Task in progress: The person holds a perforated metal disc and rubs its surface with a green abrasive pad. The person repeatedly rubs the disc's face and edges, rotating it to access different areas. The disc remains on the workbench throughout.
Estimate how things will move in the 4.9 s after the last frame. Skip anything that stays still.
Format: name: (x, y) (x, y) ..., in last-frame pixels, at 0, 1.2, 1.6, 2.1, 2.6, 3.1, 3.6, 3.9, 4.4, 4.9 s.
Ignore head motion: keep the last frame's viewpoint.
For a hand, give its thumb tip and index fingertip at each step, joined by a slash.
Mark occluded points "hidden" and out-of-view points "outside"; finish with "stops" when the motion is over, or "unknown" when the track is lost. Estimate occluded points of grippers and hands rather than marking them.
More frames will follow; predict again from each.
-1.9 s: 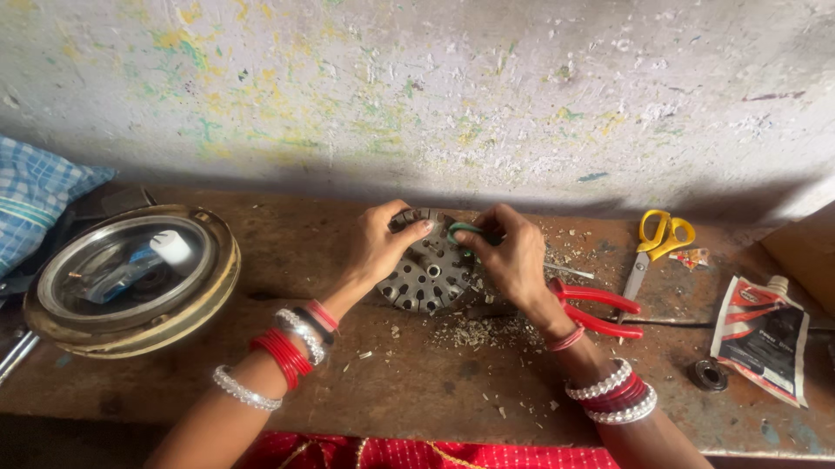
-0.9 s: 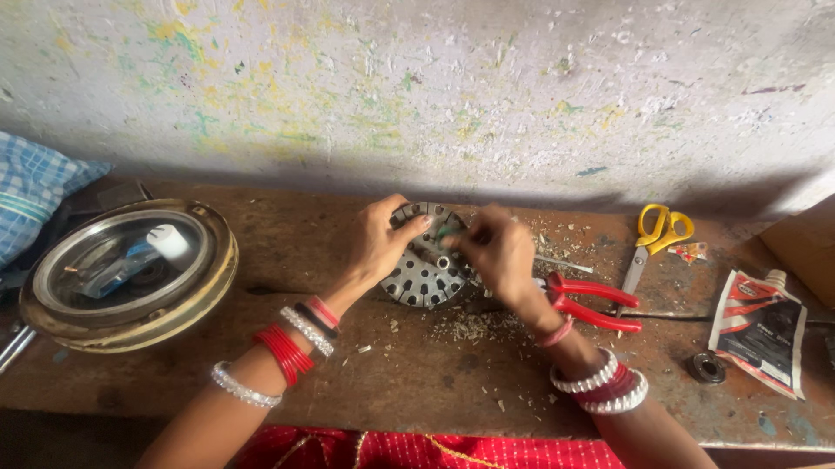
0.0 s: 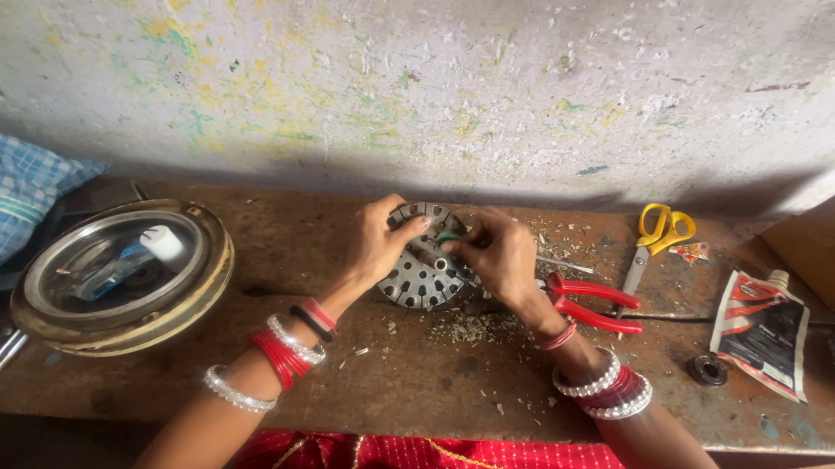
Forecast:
green abrasive pad: (450, 238) (450, 238) (455, 238) (453, 236) (459, 226) (452, 237) (452, 225) (457, 220) (446, 235) (455, 221)

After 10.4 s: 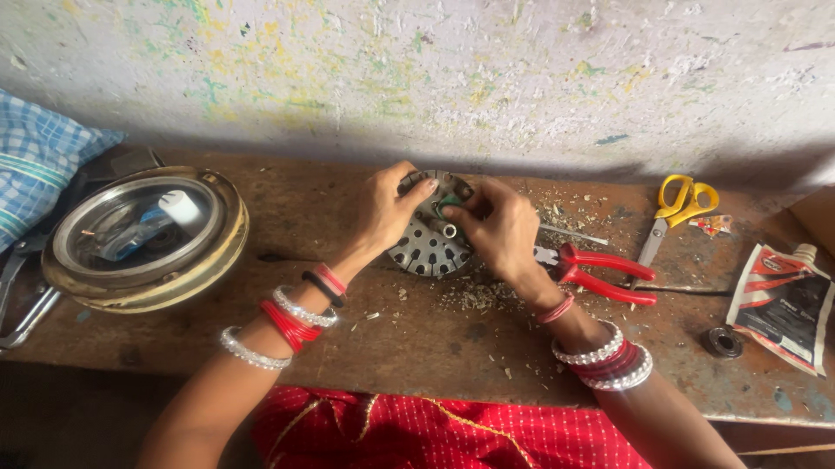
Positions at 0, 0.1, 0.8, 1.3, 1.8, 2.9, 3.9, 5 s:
green abrasive pad: (449, 206) (462, 195) (472, 187) (460, 201) (457, 200) (502, 173) (469, 192) (452, 205)
left hand: (433, 183)/(427, 188) (434, 184)/(429, 182) (434, 186)/(428, 190) (434, 185)/(427, 187) (433, 185)/(427, 188) (404, 188)/(398, 192) (436, 205)/(430, 178) (435, 200)/(433, 179)
right hand: (457, 206)/(475, 206) (461, 197)/(476, 203) (471, 191)/(485, 201) (463, 201)/(478, 207) (461, 198)/(480, 204) (509, 168)/(504, 170) (463, 192)/(475, 196) (457, 197)/(473, 198)

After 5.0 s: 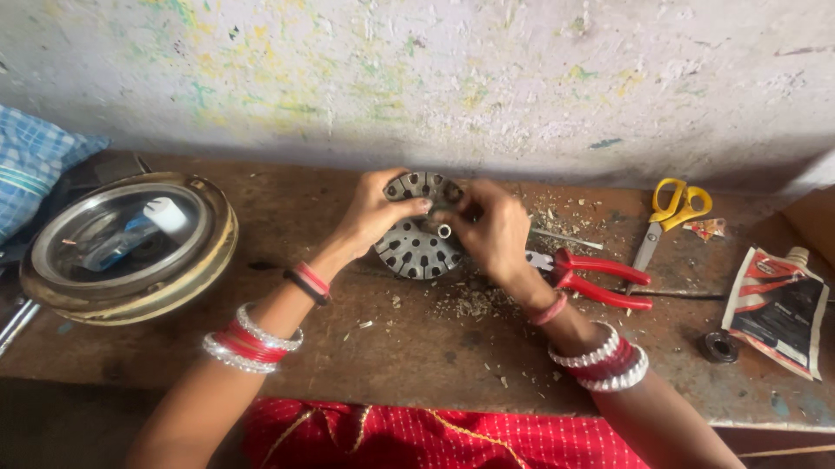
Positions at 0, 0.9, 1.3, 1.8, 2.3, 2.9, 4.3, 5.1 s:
green abrasive pad: (446, 210) (440, 199) (450, 194) (455, 200) (465, 200) (452, 217) (459, 216) (474, 230)
left hand: (429, 206)/(426, 184) (417, 182)/(422, 192) (418, 182)/(423, 192) (417, 181)/(423, 190) (417, 182)/(422, 191) (417, 182)/(421, 191) (418, 180)/(422, 189) (427, 198)/(424, 189)
right hand: (451, 202)/(468, 203) (440, 196)/(461, 196) (444, 191)/(461, 194) (449, 196)/(463, 200) (460, 204)/(475, 207) (456, 216)/(466, 216) (456, 218)/(465, 212) (462, 213)/(476, 213)

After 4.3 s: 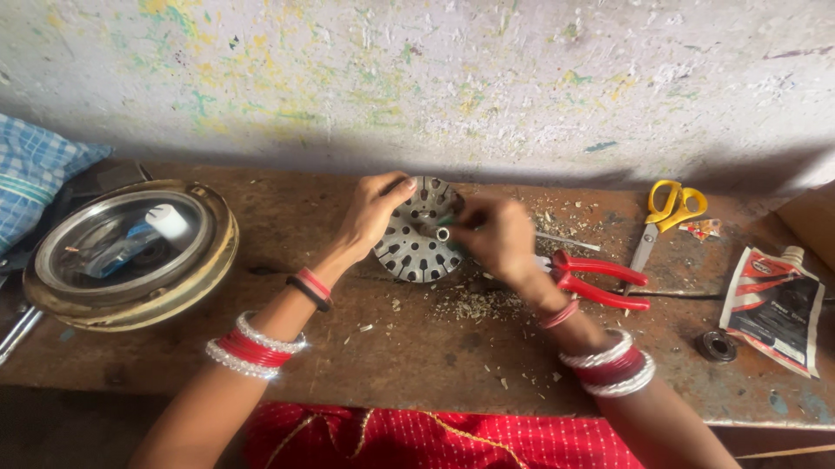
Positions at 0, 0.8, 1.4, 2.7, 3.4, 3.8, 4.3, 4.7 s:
green abrasive pad: (455, 220) (470, 234) (464, 236) (452, 223) (457, 233) (464, 224) stops
left hand: (414, 185)/(418, 193) (424, 203)/(420, 193) (427, 211)/(419, 190) (428, 211)/(420, 188) (426, 209)/(418, 188) (427, 209)/(418, 185) (425, 208)/(411, 182) (429, 207)/(406, 173)
right hand: (452, 222)/(461, 216) (458, 217)/(472, 217) (455, 218)/(462, 218) (453, 226)/(459, 218) (437, 236)/(452, 229) (443, 226)/(452, 222) (455, 225)/(467, 225) (454, 222)/(463, 221)

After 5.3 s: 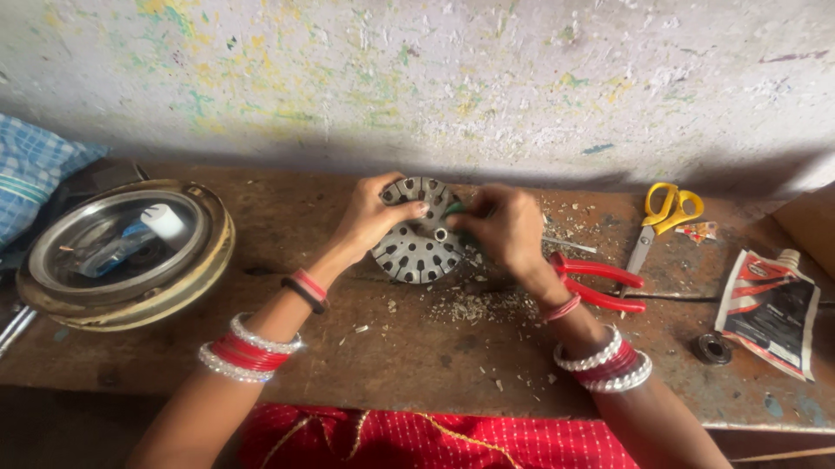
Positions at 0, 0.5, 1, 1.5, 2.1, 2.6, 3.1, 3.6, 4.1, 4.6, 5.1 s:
green abrasive pad: (457, 211) (457, 216) (498, 209) (483, 201) (453, 202) (441, 206) (438, 208) (445, 202) (446, 203) (439, 215) (451, 199)
left hand: (423, 212)/(418, 198) (425, 212)/(409, 181) (422, 205)/(418, 197) (411, 196)/(410, 194) (416, 198)/(415, 193) (415, 196)/(415, 185) stops
right hand: (451, 215)/(464, 217) (458, 219)/(471, 220) (490, 184)/(502, 190) (479, 200)/(487, 178) (468, 201)/(470, 195) (439, 211)/(457, 205) (434, 208)/(460, 208) (436, 198)/(458, 201) (442, 197)/(459, 203) (452, 202)/(457, 206) (450, 191)/(465, 202)

